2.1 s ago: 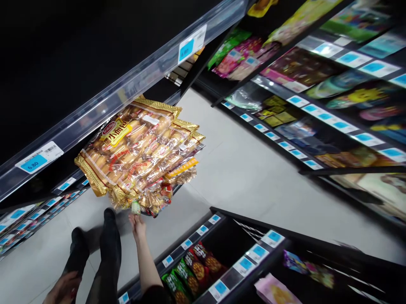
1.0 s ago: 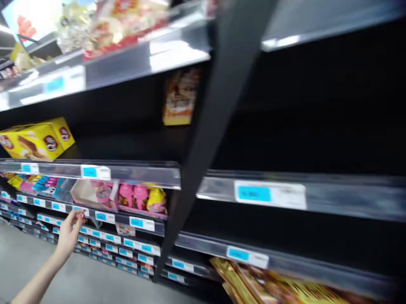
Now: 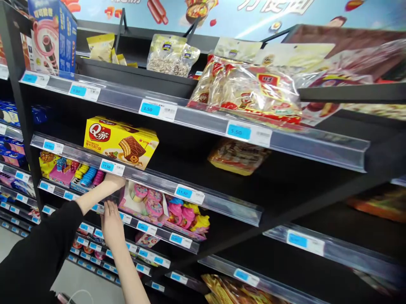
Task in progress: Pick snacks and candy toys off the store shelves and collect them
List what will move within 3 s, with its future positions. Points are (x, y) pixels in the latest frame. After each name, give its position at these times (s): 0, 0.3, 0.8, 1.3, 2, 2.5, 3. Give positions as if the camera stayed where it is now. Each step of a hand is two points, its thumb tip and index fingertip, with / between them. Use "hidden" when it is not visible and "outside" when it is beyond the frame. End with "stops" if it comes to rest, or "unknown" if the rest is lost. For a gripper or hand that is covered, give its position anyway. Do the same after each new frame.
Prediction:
green-capped popsicle-shaped candy container: hidden (114, 222) (116, 242) (106, 241) (108, 248) (116, 252) (119, 250)
left hand: (130, 175)/(128, 172) (110, 207)/(113, 211) (108, 221)/(122, 222) (106, 213)/(114, 218) (108, 218)/(116, 224) (113, 224)/(125, 230) (119, 223)/(133, 232)
right hand: (104, 215)/(103, 205) (131, 237)/(115, 242) (125, 262)/(120, 279) (102, 264)/(96, 273) (103, 278)/(100, 277) (120, 279)/(103, 295) (122, 274)/(108, 291)

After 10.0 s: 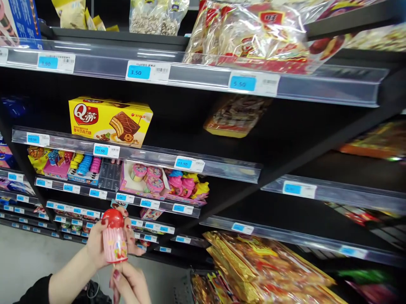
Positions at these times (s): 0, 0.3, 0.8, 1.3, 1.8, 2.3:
red-capped popsicle-shaped candy container: (115, 236) (116, 235) (119, 230) (118, 224) (118, 220) (122, 220)
left hand: (107, 218)/(122, 213) (108, 204)/(128, 217) (113, 205)/(130, 213) (111, 199)/(128, 207) (110, 199)/(126, 204) (116, 199)/(132, 209)
right hand: (114, 267)/(109, 289) (112, 264)/(111, 269) (122, 251)/(111, 265) (120, 243)/(113, 259) (120, 238)/(115, 257) (123, 239)/(116, 254)

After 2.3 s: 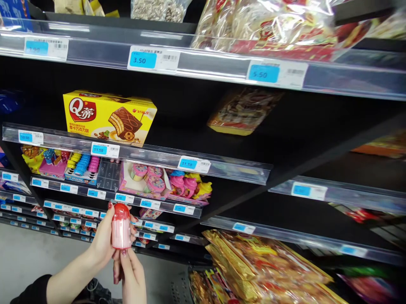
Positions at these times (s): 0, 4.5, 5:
red-capped popsicle-shaped candy container: (121, 226) hidden (129, 239)
left hand: (114, 203)/(132, 214) (116, 203)/(115, 183) (109, 227)/(140, 253)

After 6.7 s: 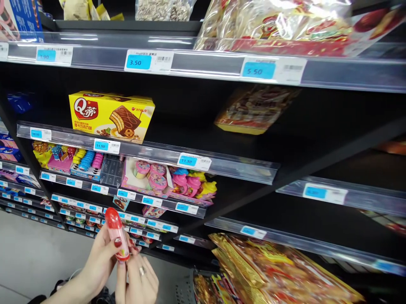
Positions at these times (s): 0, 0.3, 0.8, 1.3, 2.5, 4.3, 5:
red-capped popsicle-shaped candy container: (118, 235) (112, 231) (113, 231) (112, 230) outside hidden hidden
left hand: (123, 237)/(123, 231) (109, 216)/(122, 219) (107, 217)/(122, 208) (106, 209)/(120, 205) unknown
right hand: (124, 262)/(117, 252) (115, 249)/(108, 268) (120, 250)/(111, 267) (114, 250)/(117, 265) outside unknown

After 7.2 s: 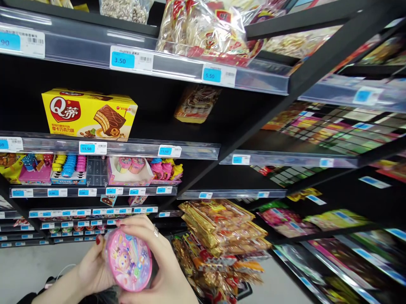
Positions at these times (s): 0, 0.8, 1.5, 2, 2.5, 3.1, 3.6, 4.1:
round pink-lidded tub of candy sticks: (129, 258) (127, 237) (134, 240) (130, 246) (135, 242) (142, 256) (139, 249) (141, 253)
left hand: (102, 235)/(132, 243) (124, 264)/(112, 220) (127, 258)/(113, 226) (134, 260)/(123, 226) (129, 252)/(128, 237) (134, 267)/(131, 221) (138, 269)/(139, 227) (145, 279)/(146, 229)
right hand: outside/(121, 230) (146, 262)/(138, 211) (154, 255)/(138, 211) (146, 234)/(119, 228) (154, 235)/(125, 212) (165, 253)/(134, 214) (161, 256)/(137, 226) (154, 243)/(123, 243)

